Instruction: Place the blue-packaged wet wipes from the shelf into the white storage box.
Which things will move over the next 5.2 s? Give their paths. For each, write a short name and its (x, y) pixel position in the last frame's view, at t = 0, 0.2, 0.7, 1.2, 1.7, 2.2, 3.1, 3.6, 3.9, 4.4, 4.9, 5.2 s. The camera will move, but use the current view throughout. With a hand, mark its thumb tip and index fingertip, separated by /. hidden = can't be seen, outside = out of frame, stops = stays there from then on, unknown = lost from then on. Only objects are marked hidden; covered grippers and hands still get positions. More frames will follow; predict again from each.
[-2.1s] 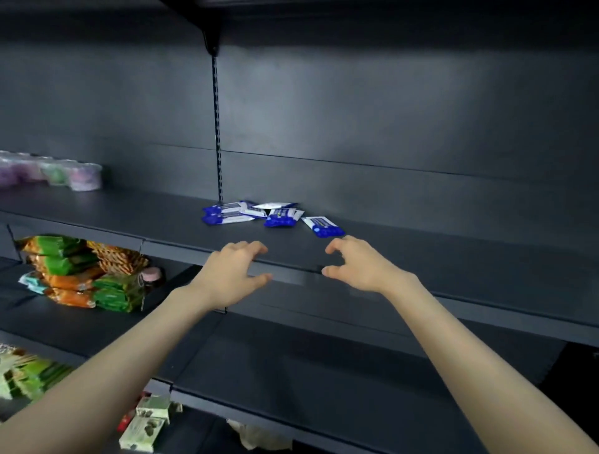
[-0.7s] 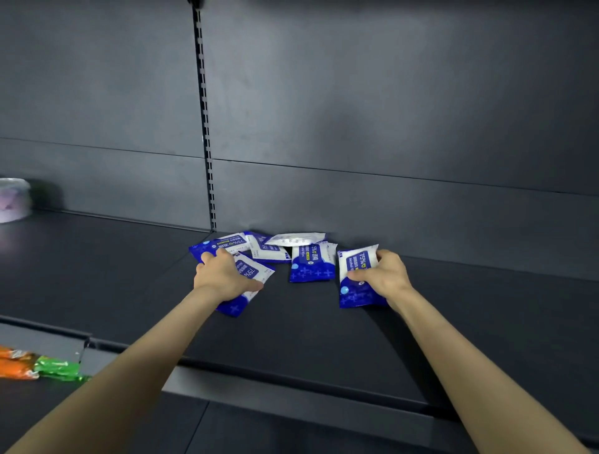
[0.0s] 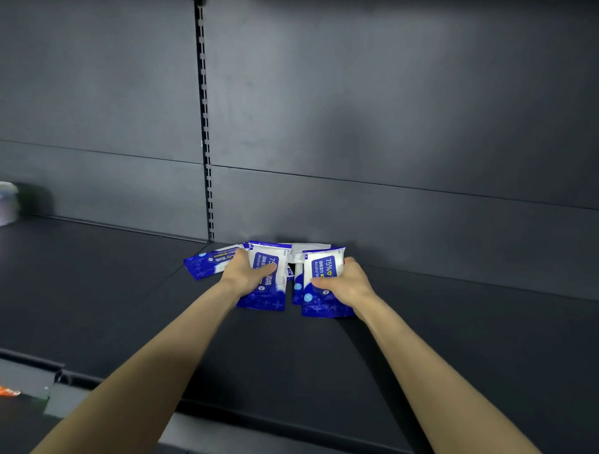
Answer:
dark blue wet wipes pack: (266, 277) (265, 281) (253, 312) outside hidden outside outside outside outside stops
dark blue wet wipes pack: (325, 283) (325, 283) (358, 305) outside hidden outside outside outside outside stops
dark blue wet wipes pack: (269, 252) (269, 249) (250, 253) (453, 363) hidden outside outside outside outside hidden hidden hidden
dark blue wet wipes pack: (299, 284) (299, 284) (334, 286) (554, 418) hidden outside outside hidden hidden hidden hidden hidden
left hand: (275, 263)/(254, 257) (275, 267)/(252, 257) (265, 290)/(257, 284) (470, 444)/(418, 380) unknown
right hand: (309, 283)/(328, 270) (313, 286)/(326, 273) (340, 303)/(354, 292) outside unknown

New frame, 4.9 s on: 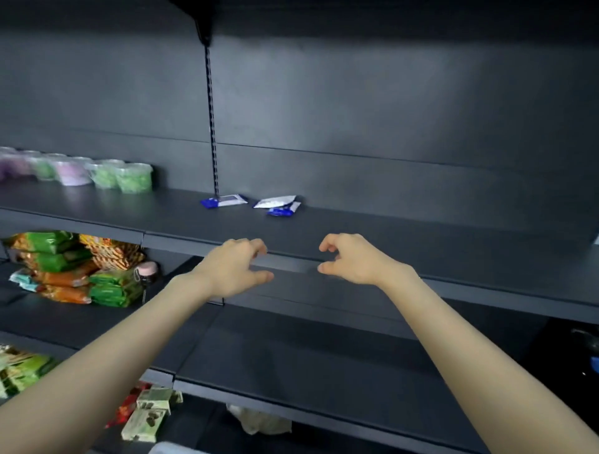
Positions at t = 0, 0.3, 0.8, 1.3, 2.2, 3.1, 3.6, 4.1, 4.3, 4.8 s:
dark blue wet wipes pack: (224, 201) (224, 201) (224, 201) (237, 201) (234, 203) (513, 382) outside outside outside outside
white-backed blue wet wipes packs: (277, 203) (277, 203) (277, 203) (275, 203) (286, 198) outside outside outside outside outside
left hand: (273, 273)/(266, 249) (249, 236)/(242, 221) (238, 204)/(229, 195) (237, 197)/(236, 201) (244, 198)/(229, 192) (518, 362)/(496, 353) (531, 448)/(520, 446) outside outside outside
right hand: (319, 265)/(320, 248) (283, 229)/(286, 216) (271, 207)/(288, 200) (275, 196)/(300, 199) (291, 199)/(298, 193) outside/(595, 388) outside outside outside outside

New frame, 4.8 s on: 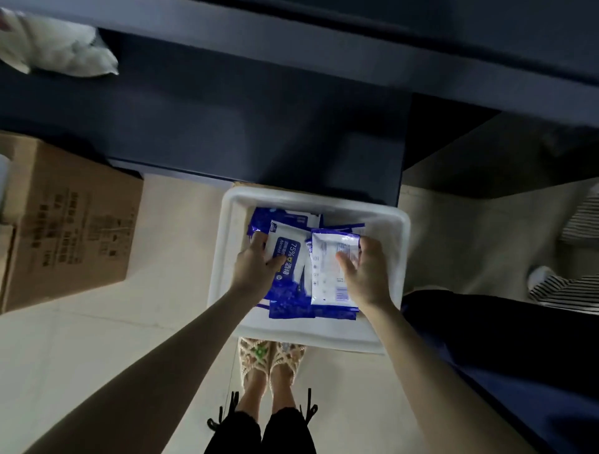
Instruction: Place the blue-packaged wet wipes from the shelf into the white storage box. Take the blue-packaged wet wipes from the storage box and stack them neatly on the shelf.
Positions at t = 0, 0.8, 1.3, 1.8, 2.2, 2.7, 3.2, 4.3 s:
left hand: (283, 254)/(272, 241) outside unknown
right hand: (338, 251)/(348, 245) (185, 120)/(212, 22) unknown

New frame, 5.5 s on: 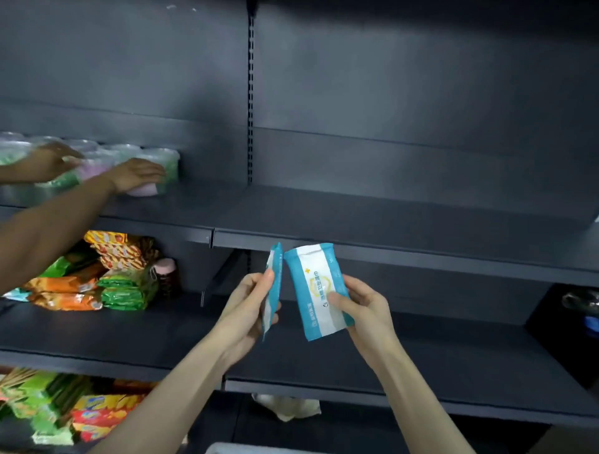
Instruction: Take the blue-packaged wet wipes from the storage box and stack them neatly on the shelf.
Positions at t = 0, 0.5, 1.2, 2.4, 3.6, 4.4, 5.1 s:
teal wet wipes pack: (271, 290) (282, 213) (271, 190) (278, 176) (292, 168) hidden hidden
teal wet wipes pack: (318, 290) (340, 209) (303, 189) (301, 175) (292, 179) stops
left hand: (274, 270)/(273, 283) (283, 215)/(273, 206) (266, 189)/(266, 183) (274, 172)/(274, 170) (280, 184)/(277, 174) (289, 151)/(284, 133) (284, 308)/(276, 281)
right hand: (328, 295)/(329, 278) (347, 211)/(347, 201) (305, 191)/(308, 181) (304, 180)/(310, 174) (302, 181)/(307, 167) (313, 165)/(317, 152) (325, 302)/(328, 278)

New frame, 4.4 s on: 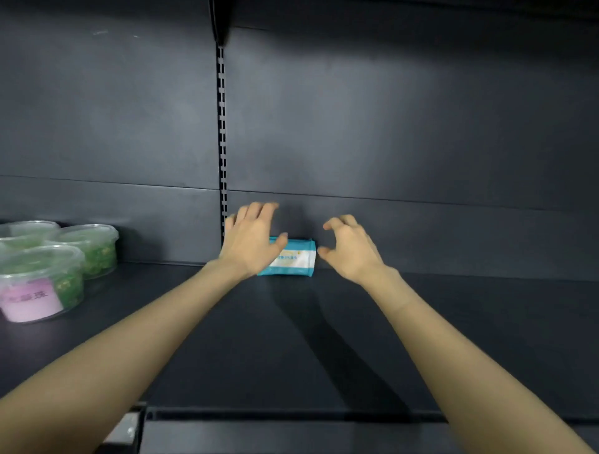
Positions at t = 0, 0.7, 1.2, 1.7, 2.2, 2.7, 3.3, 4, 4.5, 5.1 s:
teal wet wipes pack: hidden outside outside outside outside outside outside (279, 288) (273, 263) (276, 259)
teal wet wipes pack: hidden hidden outside outside outside outside outside (364, 287) (328, 258) (322, 258)
left hand: (284, 228)/(275, 200) outside outside outside outside outside outside (264, 288)/(267, 277) (262, 268)/(258, 257) (270, 263)/(260, 253)
right hand: (321, 245)/(325, 224) outside outside outside outside outside outside (382, 284)/(376, 272) (336, 257)/(342, 247) (331, 258)/(334, 249)

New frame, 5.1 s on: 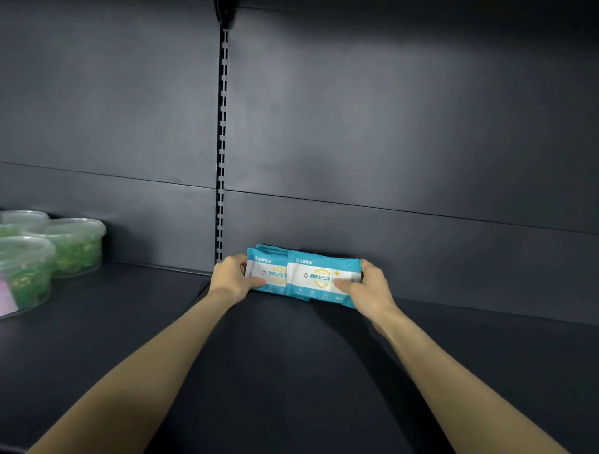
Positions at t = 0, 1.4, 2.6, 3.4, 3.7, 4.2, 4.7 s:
teal wet wipes pack: (272, 274) (281, 251) hidden hidden hidden hidden hidden
teal wet wipes pack: (323, 278) (282, 275) (270, 326) stops
left hand: (264, 279)/(254, 266) (263, 290)/(250, 270) outside/(190, 441) outside outside outside outside
right hand: (336, 279)/(340, 268) (297, 291)/(304, 248) outside/(341, 453) outside outside outside outside

